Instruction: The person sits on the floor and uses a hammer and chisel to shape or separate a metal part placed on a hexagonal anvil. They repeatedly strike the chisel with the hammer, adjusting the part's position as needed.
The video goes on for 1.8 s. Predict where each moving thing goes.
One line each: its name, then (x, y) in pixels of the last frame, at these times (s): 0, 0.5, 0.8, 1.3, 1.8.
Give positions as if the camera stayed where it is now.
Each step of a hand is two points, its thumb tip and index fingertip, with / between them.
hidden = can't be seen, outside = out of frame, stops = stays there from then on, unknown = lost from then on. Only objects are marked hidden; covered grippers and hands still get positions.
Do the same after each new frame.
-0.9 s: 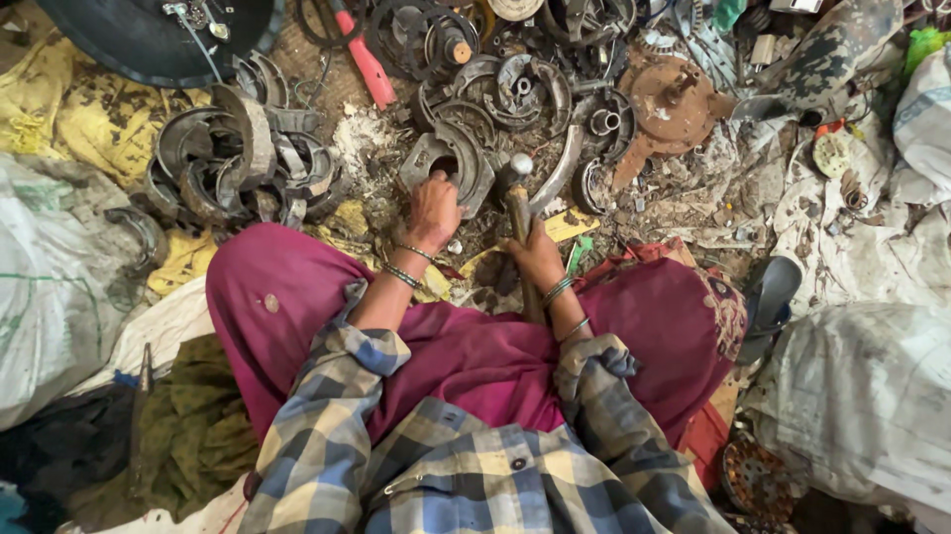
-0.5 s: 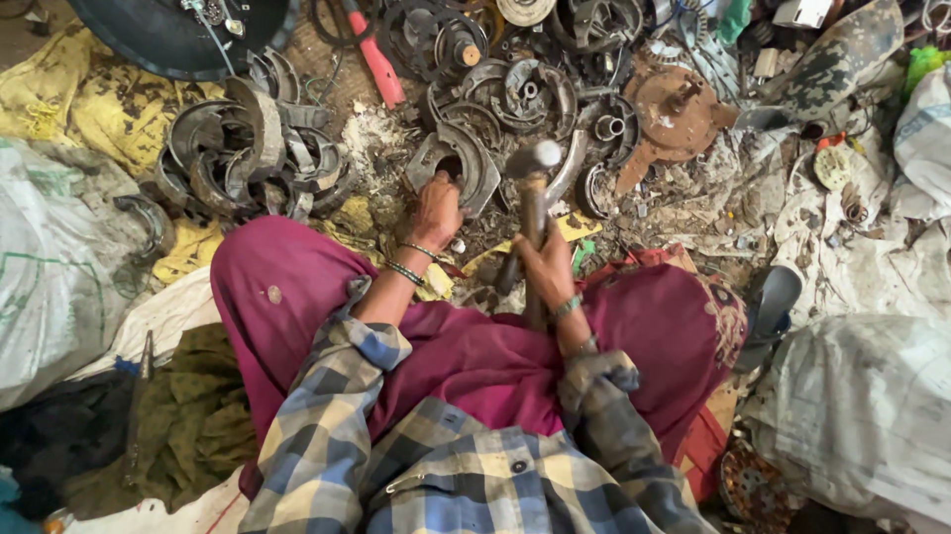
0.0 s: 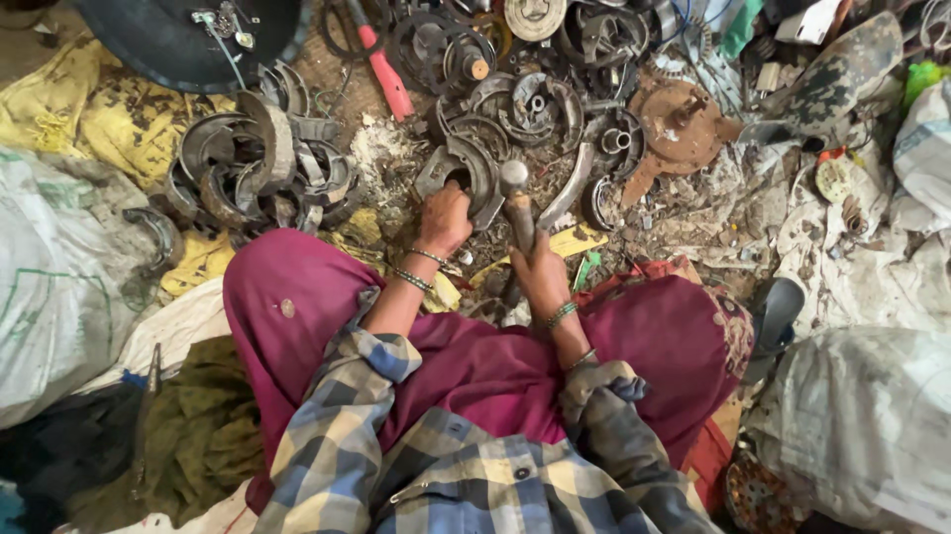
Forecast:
wooden-handled ball-peen hammer: (522, 220) (599, 207) (538, 221) (550, 201) (574, 197)
right hand: (511, 245)/(533, 227) (556, 237)/(583, 223) (524, 245)/(546, 233) (529, 230)/(556, 214) (554, 231)/(567, 215)

